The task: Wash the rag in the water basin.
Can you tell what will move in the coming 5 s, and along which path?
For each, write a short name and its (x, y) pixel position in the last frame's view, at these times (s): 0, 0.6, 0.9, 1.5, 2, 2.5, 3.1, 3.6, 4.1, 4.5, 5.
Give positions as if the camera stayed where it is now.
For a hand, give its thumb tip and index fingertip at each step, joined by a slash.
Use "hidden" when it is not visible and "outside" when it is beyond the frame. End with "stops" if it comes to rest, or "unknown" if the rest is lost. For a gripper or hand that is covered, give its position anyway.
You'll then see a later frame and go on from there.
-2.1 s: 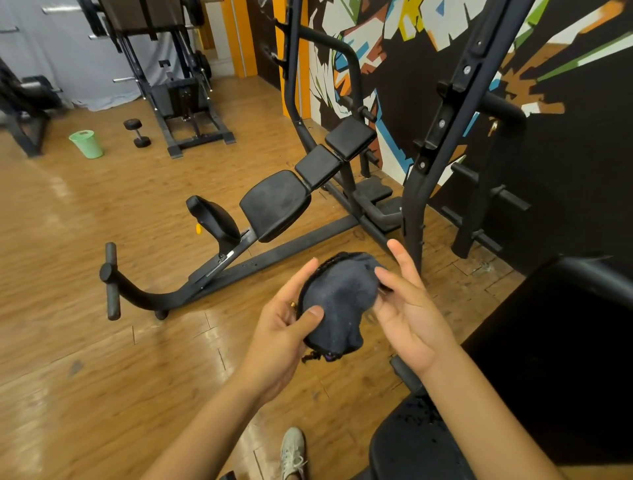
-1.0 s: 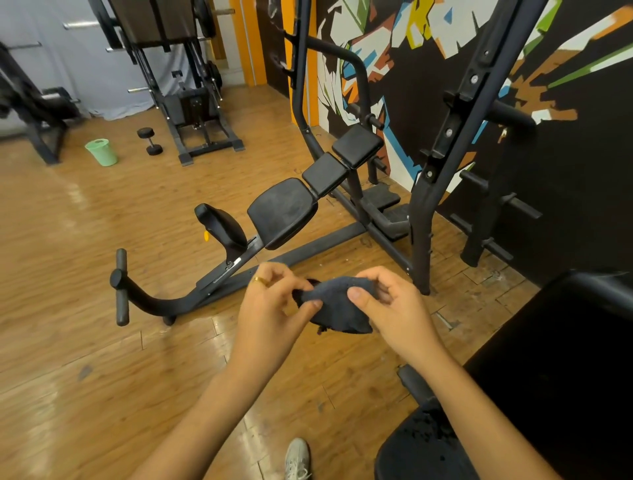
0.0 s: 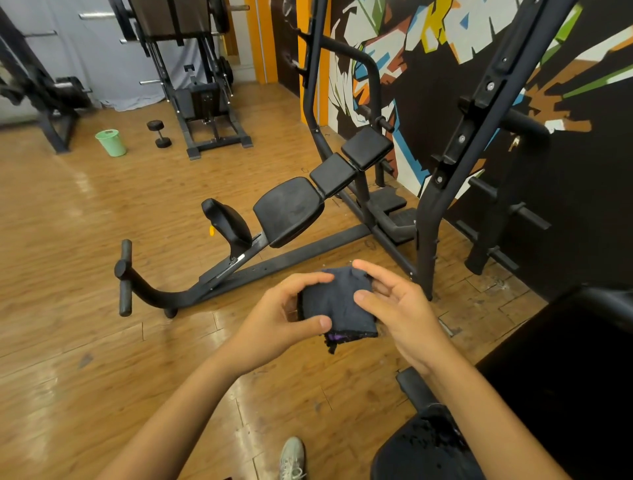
dark grey rag: (338, 303) (342, 306) (330, 311) (250, 299) (168, 272) (139, 234) (75, 190) outside (7, 140) (14, 120) (10, 99)
left hand: (331, 318)/(329, 279) (324, 318)/(329, 286) (300, 346)/(322, 298) (219, 320)/(244, 276) (139, 288)/(157, 252) (116, 248)/(133, 220) (61, 196)/(72, 178) outside/(1, 157) outside/(10, 131) (3, 116)/(17, 112) (1, 98)/(15, 96)
right hand: (355, 296)/(355, 262) (342, 306)/(340, 282) (337, 319)/(332, 294) (301, 285)/(300, 249) (213, 261)/(213, 235) (188, 227)/(187, 206) (121, 187)/(119, 164) (49, 169)/(46, 151) (47, 146)/(48, 130) (41, 122)/(42, 108) (34, 103)/(36, 93)

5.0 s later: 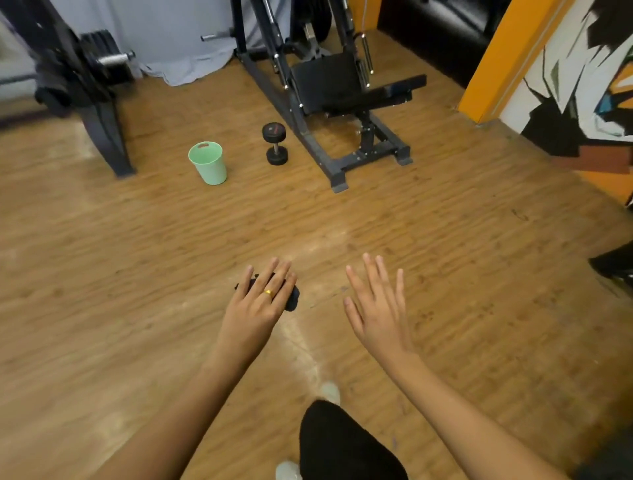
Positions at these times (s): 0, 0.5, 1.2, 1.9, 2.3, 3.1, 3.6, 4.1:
dark grey rag: (287, 297) (231, 152) (174, 84) (196, 91) (204, 114) (214, 137) (217, 142) (223, 157)
left hand: (266, 301)/(288, 275) (215, 153)/(232, 139) (161, 82)/(175, 74) (188, 89)/(198, 85) (201, 113)/(208, 108) (211, 139)/(215, 136) (211, 144)/(214, 141) (218, 158)/(220, 156)
right hand: (353, 299)/(356, 267) (272, 156)/(271, 132) (202, 81)/(203, 66) (208, 95)/(210, 86) (208, 115)/(210, 110) (221, 137)/(220, 137) (223, 145)/(222, 140) (225, 158)/(227, 156)

